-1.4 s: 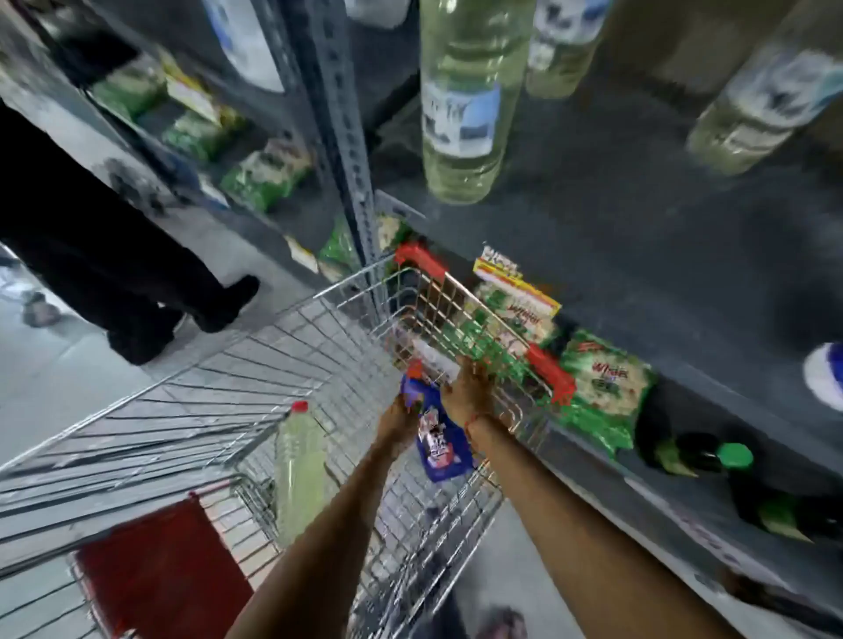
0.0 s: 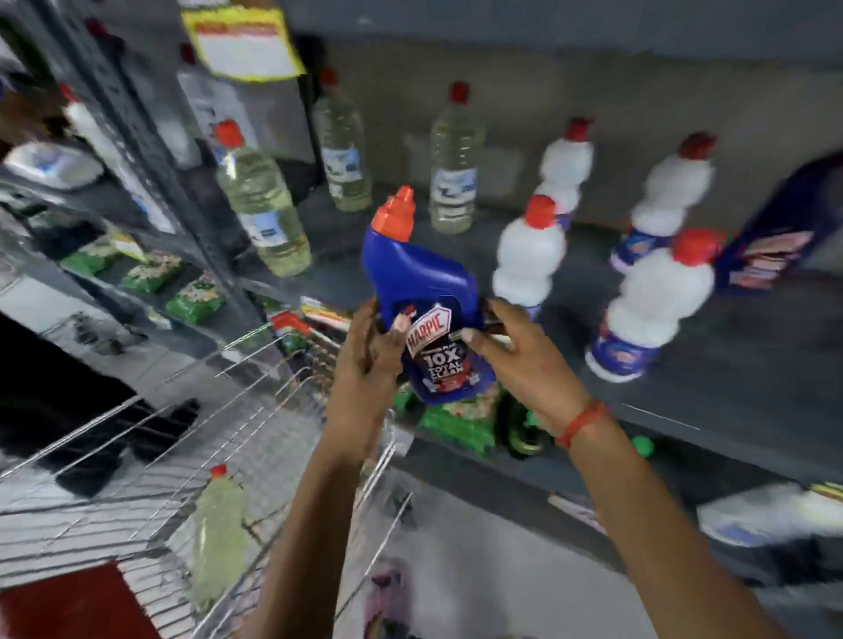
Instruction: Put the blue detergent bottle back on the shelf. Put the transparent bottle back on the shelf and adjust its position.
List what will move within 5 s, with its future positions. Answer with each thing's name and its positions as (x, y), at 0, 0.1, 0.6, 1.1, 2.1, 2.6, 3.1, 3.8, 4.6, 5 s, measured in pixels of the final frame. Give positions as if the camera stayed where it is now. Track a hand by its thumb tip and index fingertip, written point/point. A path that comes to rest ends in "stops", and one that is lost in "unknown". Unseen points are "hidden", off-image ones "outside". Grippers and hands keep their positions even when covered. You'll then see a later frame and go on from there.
blue Harpic detergent bottle: (427, 306) (489, 303) (775, 340) (770, 346) hidden hidden hidden hidden hidden hidden
transparent bottle with red cap: (217, 538) (217, 538) (217, 538) (217, 538) (217, 538) (214, 510) (227, 517) (241, 313) (392, 224) (393, 230)
left hand: (404, 324)/(406, 301) (480, 326)/(476, 293) (811, 355)/(796, 328) (803, 356)/(782, 324) (201, 447)/(203, 435) (218, 530)/(191, 541) (238, 541)/(217, 549) (235, 390)/(235, 356) (402, 281)/(371, 251) (381, 290)/(346, 246)
right hand: (460, 333)/(458, 312) (540, 342)/(535, 309) outside (832, 391)/(837, 363) (223, 427)/(234, 416) (218, 520)/(234, 515) (186, 528)/(234, 509) (197, 339)/(225, 300) (383, 250)/(387, 206) (373, 280)/(397, 240)

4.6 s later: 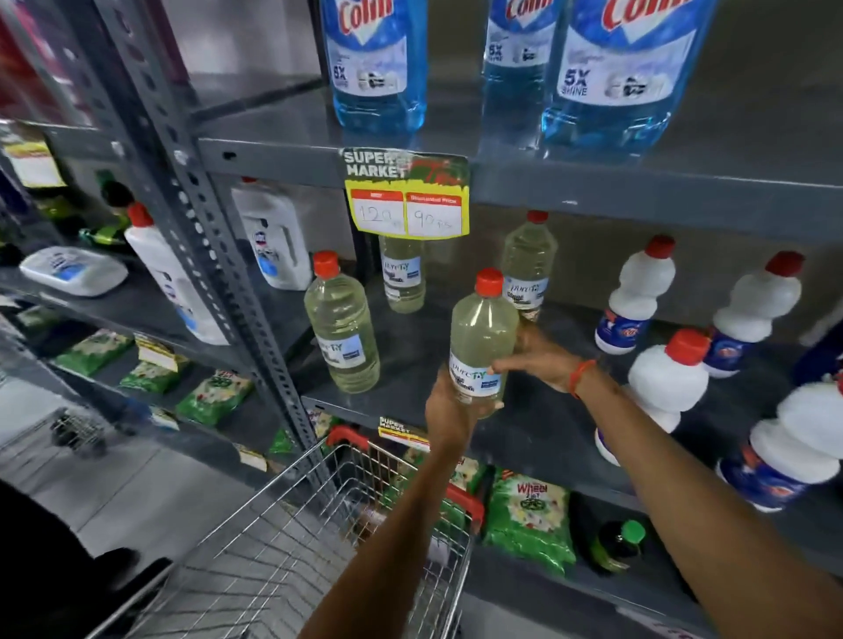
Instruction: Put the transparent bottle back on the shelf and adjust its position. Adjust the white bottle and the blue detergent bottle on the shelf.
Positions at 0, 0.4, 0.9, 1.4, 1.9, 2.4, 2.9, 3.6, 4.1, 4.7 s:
blue Harpic detergent bottle: hidden hidden hidden hidden outside outside outside outside (820, 449) (836, 450)
transparent bottle with red cap: (482, 340) (484, 346) (494, 346) (504, 357) stops
white bottle with red cap: (655, 395) (655, 395) (655, 395) (655, 395) (655, 395) (693, 402) (626, 392) (633, 398) stops
white bottle with red cap: (789, 445) (789, 445) (789, 445) (789, 445) (789, 445) outside (772, 431) stops
left hand: (504, 404)/(459, 368) (486, 417)/(438, 367) (377, 384)/(331, 355) (378, 388)/(340, 362) (435, 391)/(350, 361) (735, 484)/(662, 422) (677, 465)/(603, 412) outside outside outside
right hand: (491, 376)/(482, 324) (473, 405)/(488, 356) (455, 406)/(499, 384) (462, 419)/(508, 396) (512, 401)/(555, 374) (774, 502)/outside (726, 488)/(789, 459) outside outside outside

